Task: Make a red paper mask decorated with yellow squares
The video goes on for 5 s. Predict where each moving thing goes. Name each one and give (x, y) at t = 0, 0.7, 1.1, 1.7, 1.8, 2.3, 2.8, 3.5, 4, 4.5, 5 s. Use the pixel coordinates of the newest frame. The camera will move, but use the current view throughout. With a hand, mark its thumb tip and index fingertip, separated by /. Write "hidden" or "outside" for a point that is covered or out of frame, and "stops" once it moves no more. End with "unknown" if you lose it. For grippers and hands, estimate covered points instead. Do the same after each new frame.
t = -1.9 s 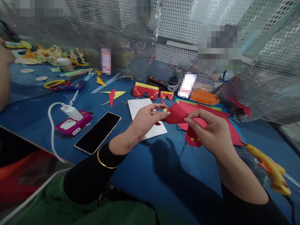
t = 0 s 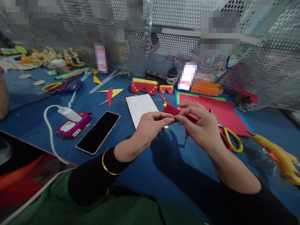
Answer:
red paper mask: (181, 115) (181, 119) (182, 120) (180, 118) (180, 118) (182, 121) (177, 121) (176, 122) (174, 119) (176, 119) (176, 117)
left hand: (177, 119)/(175, 118) (177, 120)/(174, 121) (177, 118)/(173, 119) (177, 120)/(175, 119) (178, 120)/(176, 120) (174, 121)/(167, 111) (172, 122)/(168, 113) (173, 122)/(169, 114) (171, 119)/(165, 112) (172, 117)/(167, 111) (172, 114)/(166, 109)
right hand: (177, 115)/(179, 119) (175, 116)/(179, 122) (181, 112)/(180, 115) (181, 114)/(180, 117) (181, 114)/(181, 117) (182, 116)/(182, 119) (176, 114)/(176, 117) (177, 114)/(178, 118) (175, 116)/(174, 116) stops

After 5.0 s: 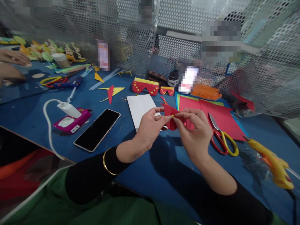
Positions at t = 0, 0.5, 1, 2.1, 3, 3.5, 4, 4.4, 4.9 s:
red paper mask: (177, 118) (177, 117) (178, 120) (179, 121) (180, 124) (180, 124) (184, 124) (182, 130) (181, 134)
left hand: (173, 115)/(167, 110) (173, 115)/(166, 109) (171, 116)/(165, 105) (173, 117)/(167, 105) (174, 119)/(168, 107) (174, 120)/(168, 108) (171, 116)/(165, 106) (177, 121)/(176, 121) (174, 125)/(172, 128)
right hand: (176, 116)/(176, 116) (177, 118)/(176, 118) (178, 115)/(178, 116) (179, 116)/(180, 114) (180, 115)/(184, 114) (178, 115)/(184, 114) (182, 115)/(184, 114) (183, 123)/(181, 119) (184, 127)/(180, 125)

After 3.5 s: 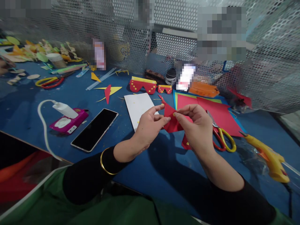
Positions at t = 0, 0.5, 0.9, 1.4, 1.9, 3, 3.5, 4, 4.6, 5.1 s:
red paper mask: (177, 122) (181, 121) (179, 128) (179, 131) (183, 124) (177, 110) (173, 113) (175, 115) (167, 113) (168, 114)
yellow hot glue gun: (267, 155) (267, 155) (267, 155) (267, 155) (267, 155) (267, 155) hidden hidden (193, 137) (189, 138)
small yellow paper square: (174, 114) (174, 113) (174, 114) (175, 115) (175, 117) (157, 101) (152, 104) (156, 103) (160, 106) (162, 108)
left hand: (171, 118)/(166, 106) (168, 114)/(162, 105) (174, 119)/(173, 119) (171, 123)/(169, 126) (172, 109)/(167, 108) (165, 106)/(161, 107) (157, 108)/(156, 110) (159, 111)/(159, 112) (164, 116)/(165, 116) (167, 118)/(168, 118)
right hand: (175, 112)/(180, 112) (178, 113)/(181, 111) (180, 121)/(178, 117) (181, 125)/(177, 122) (182, 118)/(181, 114) unknown

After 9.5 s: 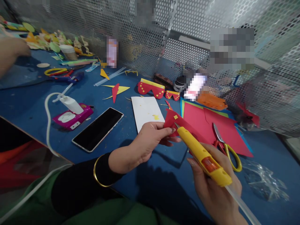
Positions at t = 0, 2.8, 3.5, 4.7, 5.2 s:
red paper mask: (181, 124) (168, 95) (171, 100) (183, 120) (189, 124)
yellow hot glue gun: (204, 156) (282, 184) stops
small yellow paper square: (176, 117) (144, 85) (148, 89) (168, 109) (177, 110)
left hand: (177, 129)/(180, 130) (151, 99)/(149, 100) (154, 102)/(154, 103) (170, 120)/(173, 121) (175, 124)/(170, 121)

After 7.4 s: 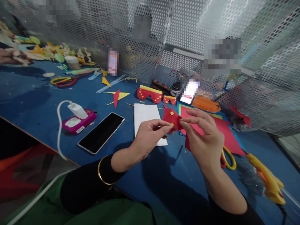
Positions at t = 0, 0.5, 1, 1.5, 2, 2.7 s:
small yellow paper square: (172, 113) (173, 114) (173, 113) (173, 117) (173, 119) (173, 120)
small yellow paper square: (172, 124) (172, 125) (180, 125) (178, 125) (174, 125) (173, 125)
left hand: (174, 126)/(173, 127) (175, 127)/(174, 127) (175, 128)/(175, 127) (173, 123)/(165, 124) (172, 125)/(171, 127) (173, 127)/(171, 129)
right hand: (182, 122)/(180, 122) (177, 124)/(176, 129) (181, 122)/(182, 128) (179, 123)/(181, 127) (178, 124)/(178, 127) (176, 125)/(177, 129)

